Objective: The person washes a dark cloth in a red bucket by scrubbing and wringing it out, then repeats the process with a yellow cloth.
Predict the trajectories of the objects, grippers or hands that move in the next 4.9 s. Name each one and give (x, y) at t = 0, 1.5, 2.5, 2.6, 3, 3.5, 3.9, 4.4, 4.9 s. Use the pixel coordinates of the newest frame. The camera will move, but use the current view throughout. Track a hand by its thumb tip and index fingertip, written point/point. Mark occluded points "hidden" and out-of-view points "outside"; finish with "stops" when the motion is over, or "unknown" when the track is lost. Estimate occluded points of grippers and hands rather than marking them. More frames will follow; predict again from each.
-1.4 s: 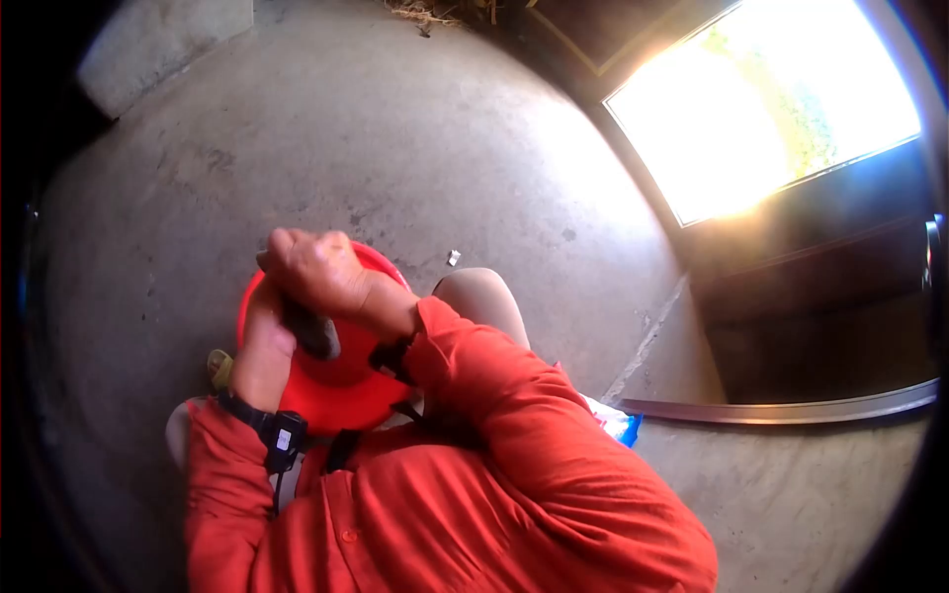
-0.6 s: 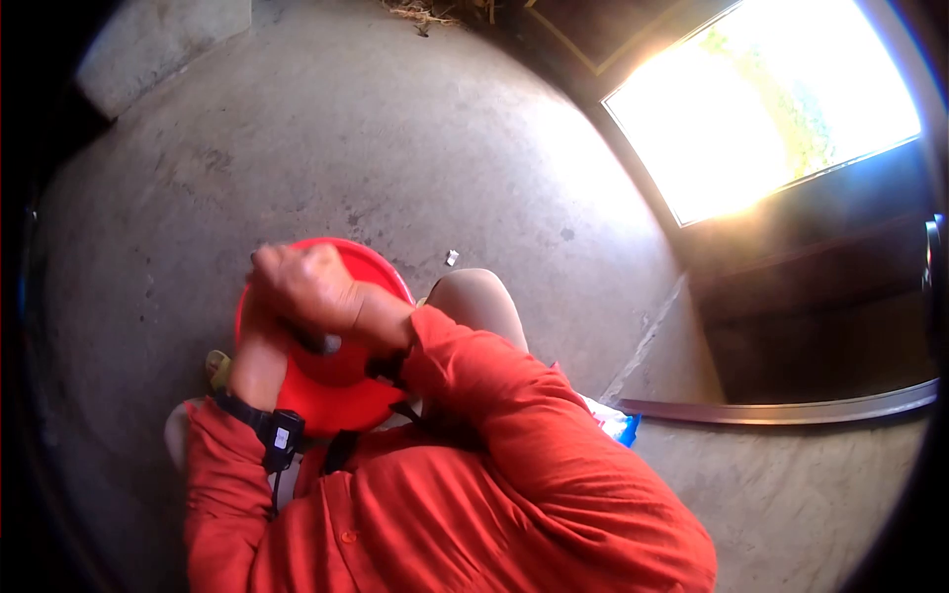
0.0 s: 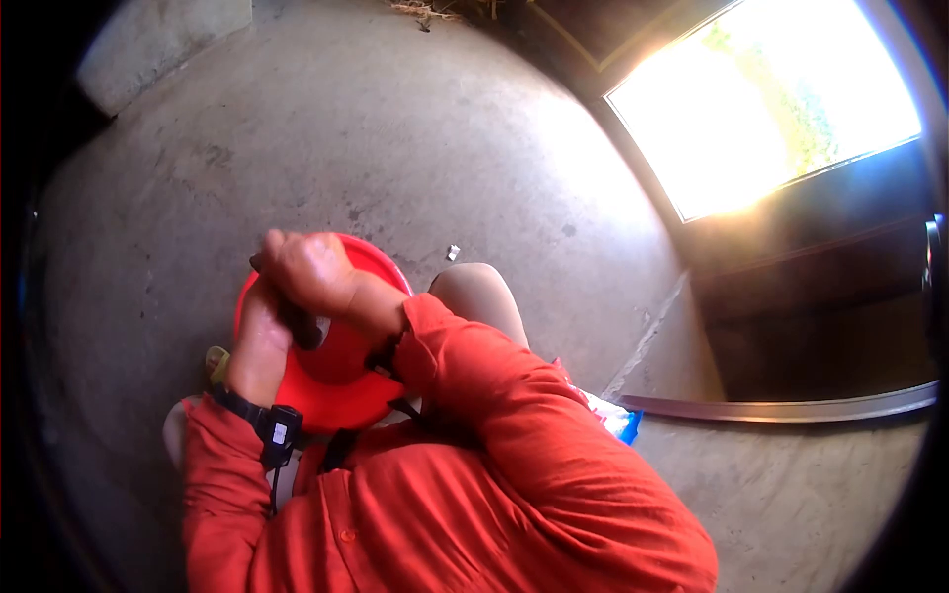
dark gray and yellow cloth: (302, 322) (299, 320) (299, 340) (310, 301) (302, 295) (306, 271) (306, 288) (316, 318) (281, 263)
left hand: (276, 254)/(297, 249) (250, 238)/(275, 239) (258, 263)/(276, 262) (269, 251)/(291, 249) (269, 246)/(287, 249) (293, 256)/(299, 247) (263, 229)/(300, 229) (284, 250)/(299, 246) (273, 257)/(291, 264)
right hand: (271, 262)/(286, 262) (274, 255)/(284, 256) (269, 284)/(271, 271) (293, 249)/(299, 248) (293, 232)/(306, 230) (304, 196)/(320, 199) (290, 218)/(308, 220) (277, 242)/(293, 247) (269, 271)/(277, 271)

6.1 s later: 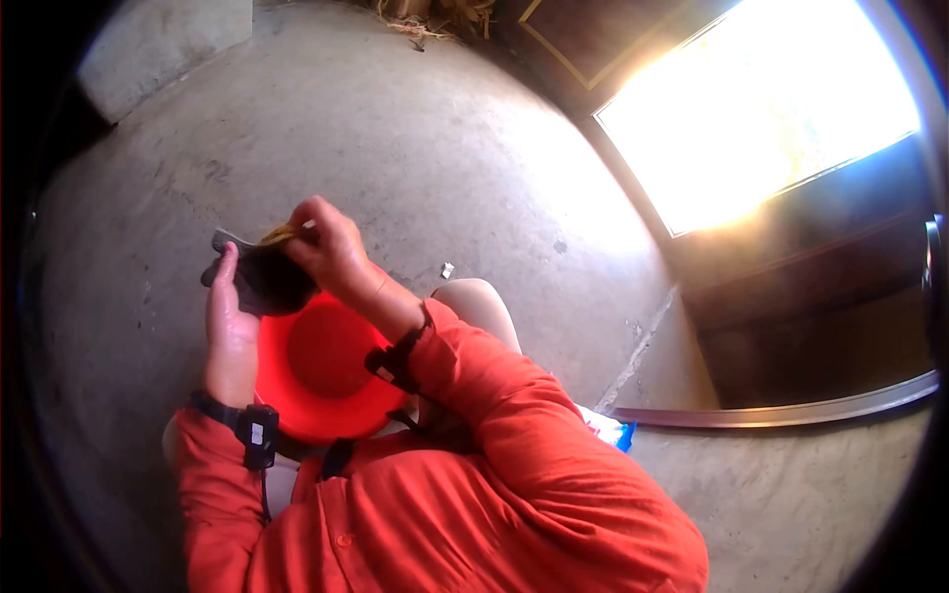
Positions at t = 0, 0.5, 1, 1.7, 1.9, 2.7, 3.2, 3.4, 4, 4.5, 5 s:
dark gray and yellow cloth: (268, 274) (291, 322) (284, 251) (283, 285) (277, 275) (335, 287) (329, 286) (306, 308) (293, 293) (270, 259) (326, 338)
left hand: (232, 252)/(247, 244) (269, 268)/(288, 261) (308, 261)/(292, 231) (253, 236)/(274, 239) (217, 228)/(255, 225) (270, 270)/(292, 266) (273, 272)/(297, 265) (276, 264)/(308, 254) (263, 241)/(280, 240) (230, 238)/(249, 232) (284, 260)/(301, 252)
right hand: (288, 252)/(294, 230) (279, 270)/(289, 266) (294, 209)/(304, 220) (291, 265)/(300, 256) (301, 235)/(304, 229) (260, 305)/(275, 297) (261, 305)/(272, 302) (284, 228)/(304, 234) (284, 219)/(295, 229) (297, 230)/(298, 215) (274, 254)/(288, 249)

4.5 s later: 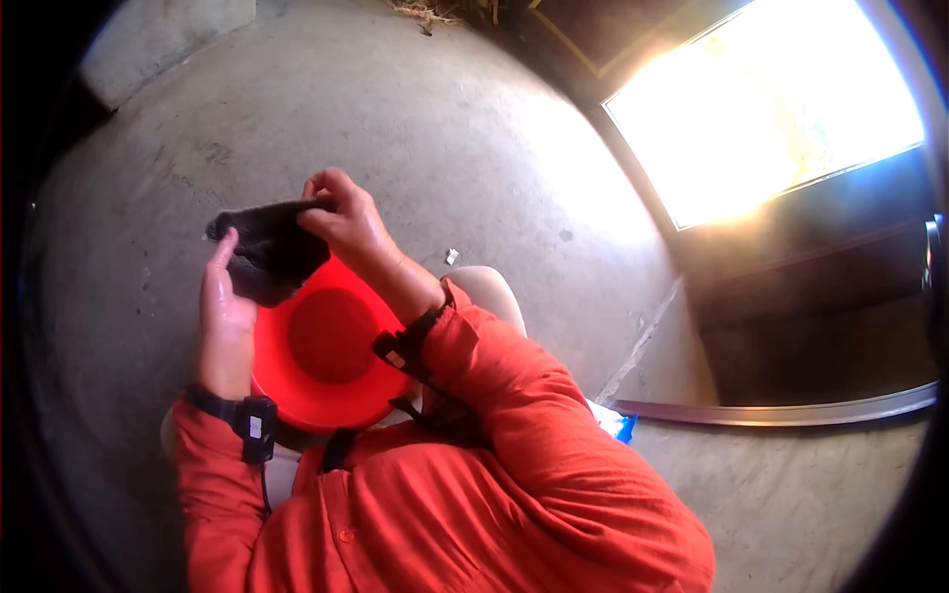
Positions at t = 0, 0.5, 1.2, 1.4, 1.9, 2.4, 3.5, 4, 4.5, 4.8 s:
dark gray and yellow cloth: (273, 249) (331, 330) (308, 308) (305, 281) (303, 292) (283, 246) (333, 276) (316, 278) (281, 272) (259, 265)
left hand: (231, 227)/(251, 221) (287, 249)/(305, 240) (272, 252)/(290, 242) (272, 238)/(305, 234) (283, 247)/(294, 241) (223, 229)/(244, 222) (271, 262)/(292, 252) (285, 240)/(307, 232) (233, 224)/(248, 216) (191, 226)/(214, 218)
right hand: (303, 219)/(304, 203) (277, 243)/(292, 239) (287, 244)/(296, 241) (307, 200)/(320, 202) (286, 205)/(289, 227) (302, 194)/(310, 195) (255, 296)/(267, 286) (294, 189)/(304, 213) (269, 234)/(272, 245) (299, 263)/(304, 252)

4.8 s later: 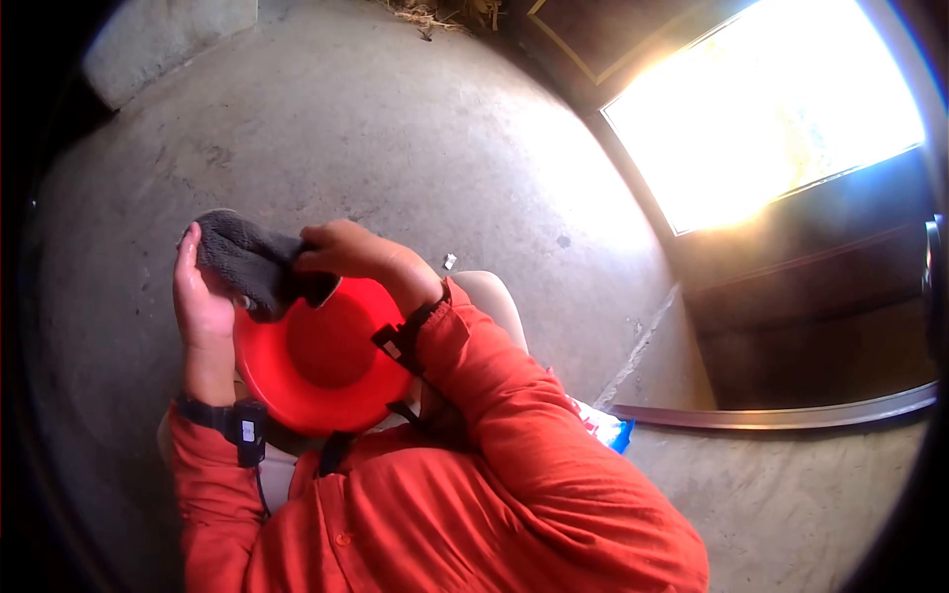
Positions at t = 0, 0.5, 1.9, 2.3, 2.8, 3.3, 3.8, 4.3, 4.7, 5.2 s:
dark gray and yellow cloth: (259, 265) (266, 276) (305, 254) (309, 289) (315, 327) (323, 307) (307, 274) (264, 279) (351, 289) (309, 315)
left hand: (192, 225)/(215, 218) (265, 258)/(282, 245) (261, 231)/(277, 224) (260, 248)/(286, 239) (283, 259)/(301, 251) (292, 252)/(313, 244) (297, 240)/(303, 239) (190, 241)/(209, 228) (267, 263)/(290, 265) (282, 264)/(296, 266)
right hand: (299, 264)/(305, 254) (259, 285)/(261, 256) (323, 211)/(324, 203) (258, 285)/(268, 275) (277, 267)/(283, 265) (293, 229)/(303, 230) (283, 207)/(295, 213) (309, 249)/(308, 239) (255, 299)/(273, 273) (279, 257)/(292, 252)

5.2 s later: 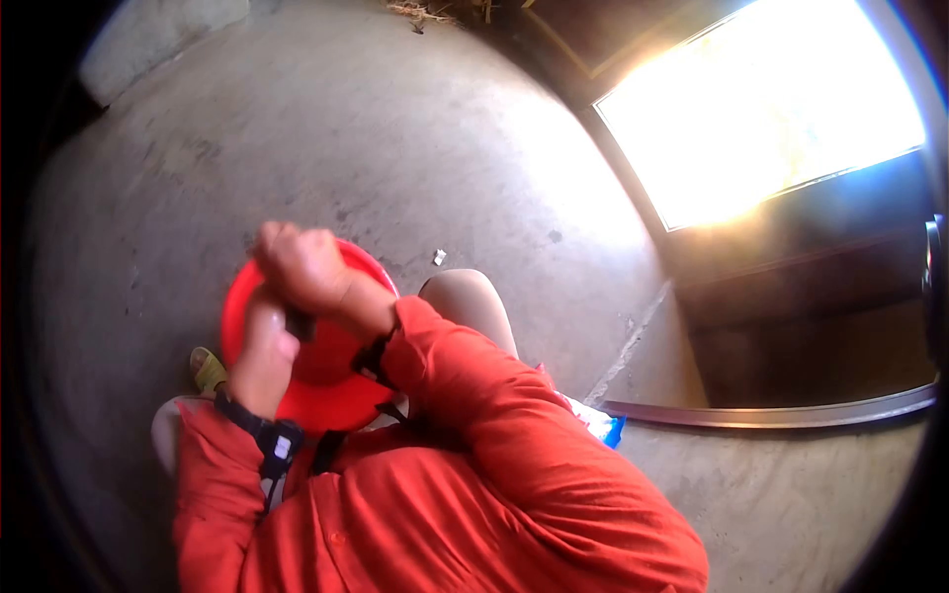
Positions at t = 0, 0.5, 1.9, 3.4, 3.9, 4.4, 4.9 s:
dark gray and yellow cloth: (297, 320) (296, 279) (307, 292) (288, 292) (263, 271) (298, 308) (306, 300)
left hand: (269, 269)/(283, 271) (263, 247)/(277, 243) (262, 241)/(290, 240) (261, 233)/(281, 227) (190, 233)/(214, 224) (260, 251)/(282, 248) (269, 261)/(287, 249)
right hand: (266, 263)/(278, 257) (268, 232)/(288, 234) (299, 201)/(315, 212) (266, 216)/(277, 224) (293, 249)/(301, 229) (265, 256)/(272, 245) (283, 222)/(298, 224)

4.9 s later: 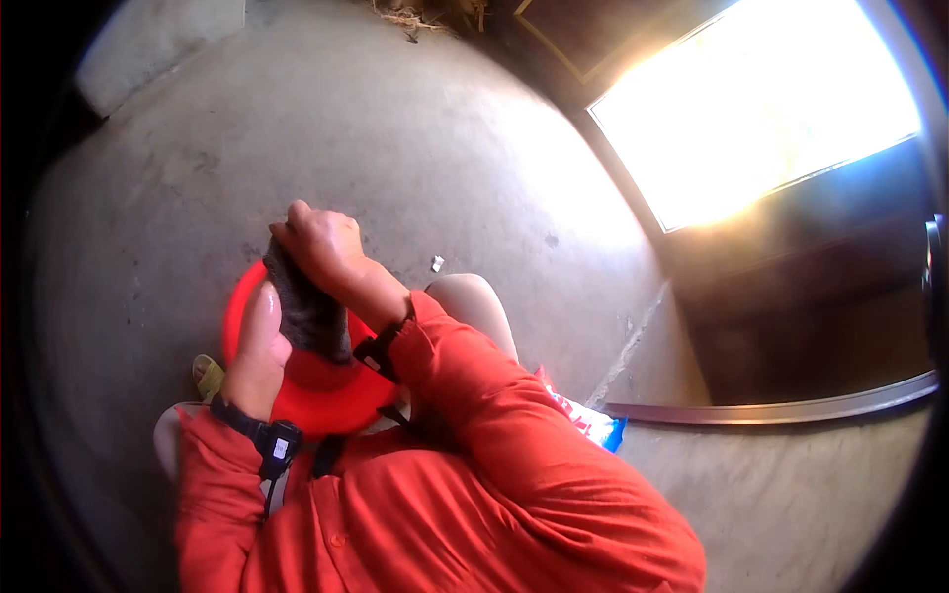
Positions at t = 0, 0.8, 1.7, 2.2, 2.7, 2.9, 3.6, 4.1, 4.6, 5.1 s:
dark gray and yellow cloth: (308, 307) (276, 294) (326, 364) (308, 288) (307, 348) (318, 348) (300, 301) (245, 275) (311, 328) (311, 303)
left hand: (272, 270)/(289, 258) (242, 243)/(262, 247) (263, 269)/(279, 267) (268, 249)/(294, 246) (259, 266)/(277, 266) (263, 267)/(281, 260) (265, 251)/(282, 247) (183, 244)/(206, 238) (273, 272)/(291, 261) (274, 262)/(290, 257)
right hand: (285, 232)/(299, 233) (279, 271)/(285, 260) (260, 292)/(267, 291) (301, 200)/(310, 203) (262, 287)/(272, 279) (259, 286)/(266, 278) (277, 227)/(281, 236) (287, 246)/(290, 240) (268, 266)/(281, 258) (282, 219)/(301, 225)

